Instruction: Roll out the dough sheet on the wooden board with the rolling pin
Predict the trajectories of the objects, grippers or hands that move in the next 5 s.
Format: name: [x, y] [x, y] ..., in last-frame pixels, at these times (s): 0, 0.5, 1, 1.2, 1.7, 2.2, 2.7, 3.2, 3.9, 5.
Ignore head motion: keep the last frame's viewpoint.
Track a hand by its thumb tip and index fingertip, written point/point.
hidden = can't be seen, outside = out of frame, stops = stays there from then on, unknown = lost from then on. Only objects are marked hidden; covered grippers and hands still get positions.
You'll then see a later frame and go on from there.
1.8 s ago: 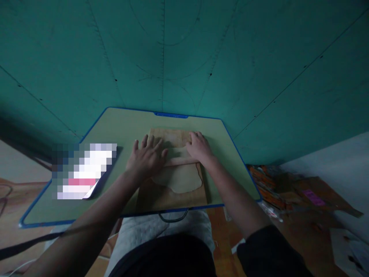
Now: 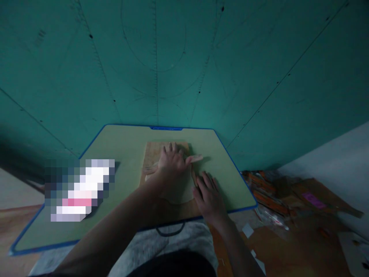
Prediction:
left hand: [192, 159]/[182, 155] [194, 162]/[183, 152] [195, 164]/[184, 154] [193, 160]/[183, 152] [192, 157]/[182, 152] [191, 154]/[182, 149] [193, 154]/[181, 150] [192, 154]/[182, 149] [193, 171]/[185, 156] [191, 174]/[186, 163]

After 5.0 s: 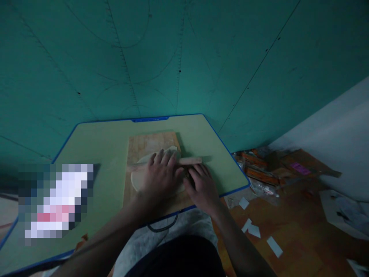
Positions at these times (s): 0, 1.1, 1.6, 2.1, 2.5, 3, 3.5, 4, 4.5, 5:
wooden rolling pin: [165, 164] hidden [157, 173] [154, 153] [157, 162] [158, 163] [160, 164] [162, 163] [158, 165] [151, 170]

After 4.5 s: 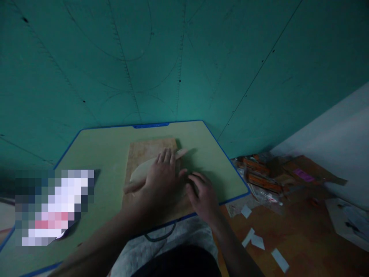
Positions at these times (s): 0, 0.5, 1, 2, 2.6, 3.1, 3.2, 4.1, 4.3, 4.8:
wooden rolling pin: [157, 172] [150, 176] [139, 178] [145, 175] [153, 198] [147, 178] [153, 181] [162, 196] [151, 190] [157, 195]
left hand: [183, 167]/[175, 154] [165, 169]/[162, 165] [152, 167]/[149, 166] [171, 172]/[166, 167] [148, 213]/[151, 194] [130, 208]/[134, 191] [124, 207]/[132, 192] [115, 206]/[123, 190] [109, 207]/[120, 191] [109, 206]/[120, 192]
right hand: [189, 183]/[185, 176] [189, 182]/[184, 174] [182, 176]/[177, 165] [180, 181]/[173, 175] [174, 171]/[174, 162] [139, 153]/[139, 152] [146, 158]/[144, 155] [159, 178]/[154, 166] [145, 174]/[141, 161] [156, 178]/[151, 167]

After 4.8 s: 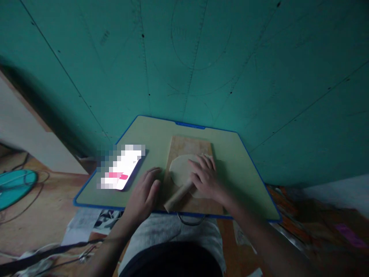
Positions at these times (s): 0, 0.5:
wooden rolling pin: [188, 187] [172, 170]
right hand: [190, 172]/[187, 160] [167, 156]/[165, 150]

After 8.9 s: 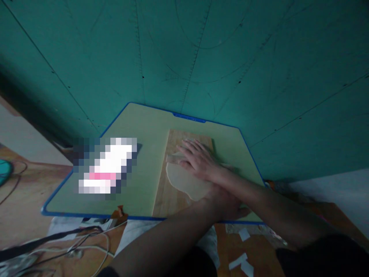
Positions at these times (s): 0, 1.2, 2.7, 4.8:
right hand: [178, 162]/[177, 147] [173, 169]/[173, 149] [177, 168]/[176, 149] [178, 168]/[180, 151]

